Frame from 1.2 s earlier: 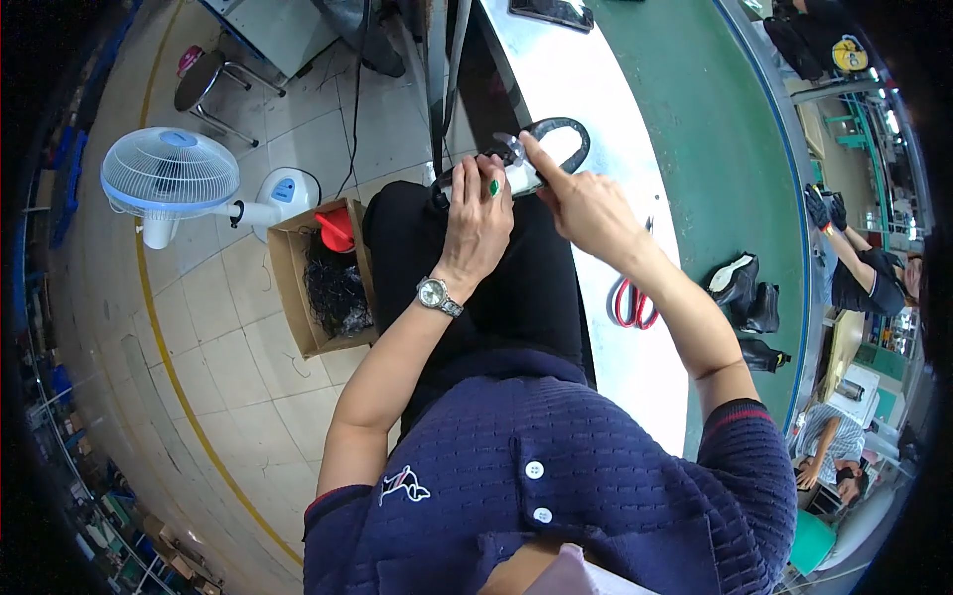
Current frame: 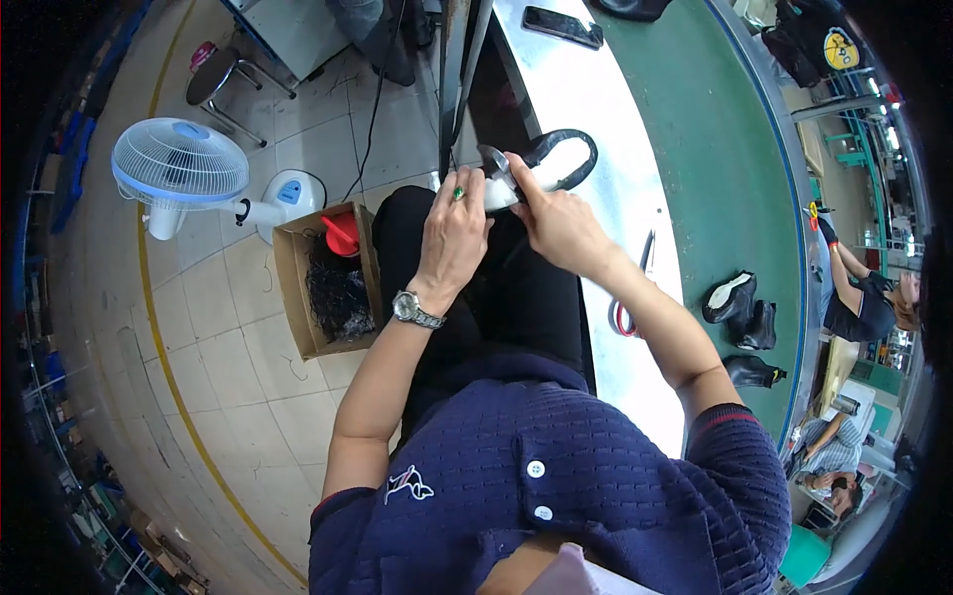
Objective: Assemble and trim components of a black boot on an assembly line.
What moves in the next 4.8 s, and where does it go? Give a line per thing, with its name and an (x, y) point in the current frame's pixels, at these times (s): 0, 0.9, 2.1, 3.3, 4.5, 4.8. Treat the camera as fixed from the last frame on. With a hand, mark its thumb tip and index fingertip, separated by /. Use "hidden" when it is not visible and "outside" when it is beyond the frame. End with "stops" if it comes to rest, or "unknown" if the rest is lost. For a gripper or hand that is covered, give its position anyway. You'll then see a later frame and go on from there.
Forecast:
black boot on a last: (527, 171) (462, 256) stops
green-handled lasting pliers: (515, 184) (492, 266) (472, 195) (472, 218) (445, 264) (474, 251)
left hand: (481, 217)/(475, 166) (431, 268)/(429, 269) (463, 237)/(470, 213) (461, 251)/(459, 213) (453, 289)/(460, 250) (426, 268)/(455, 243)
right hand: (523, 202)/(517, 145) (508, 290)/(483, 244) (489, 213)/(437, 178) (480, 235)/(441, 194) (482, 273)/(420, 240) (490, 269)/(448, 228)

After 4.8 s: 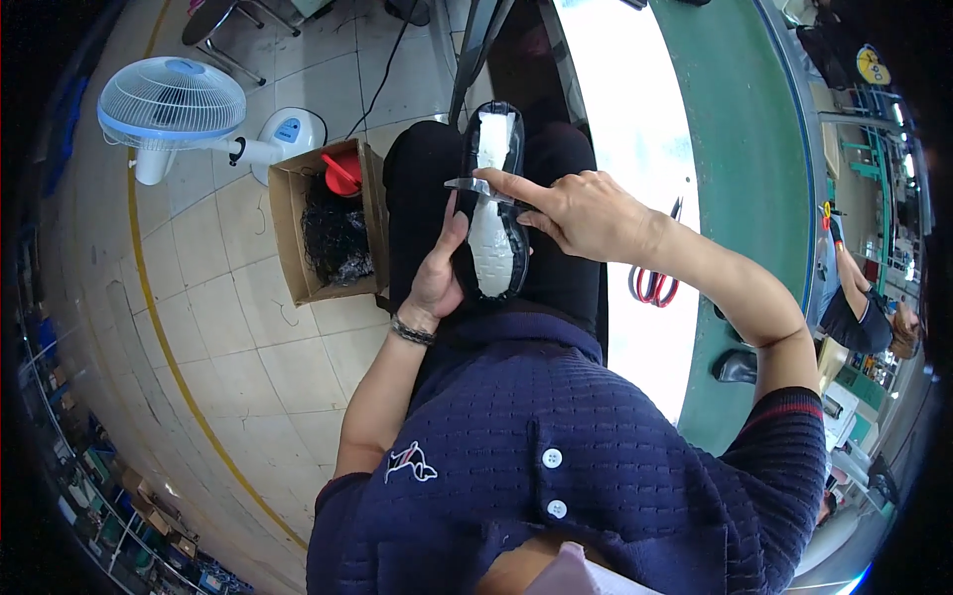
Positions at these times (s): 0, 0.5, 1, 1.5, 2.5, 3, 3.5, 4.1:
black boot on a last: (493, 204) (486, 198) (493, 197) (511, 192) (521, 272) (525, 272) (511, 260) (585, 257)
green-handled lasting pliers: (509, 198) (481, 289) (507, 225) (638, 250) (587, 326) (582, 328) (599, 300) (656, 239)
left hand: (453, 212)/(482, 187) (506, 270)/(466, 185) (492, 268)/(474, 197) (526, 253)/(488, 150) (535, 238)/(523, 237) (540, 241)/(527, 234) (476, 188)/(533, 233) (548, 130)/(603, 218)
right hand: (526, 219)/(482, 170) (527, 274)/(456, 261) (525, 252)/(477, 203) (622, 243)/(612, 226) (551, 312)/(588, 353) (554, 305)/(573, 354) (575, 283)/(589, 312) (596, 269)/(618, 204)

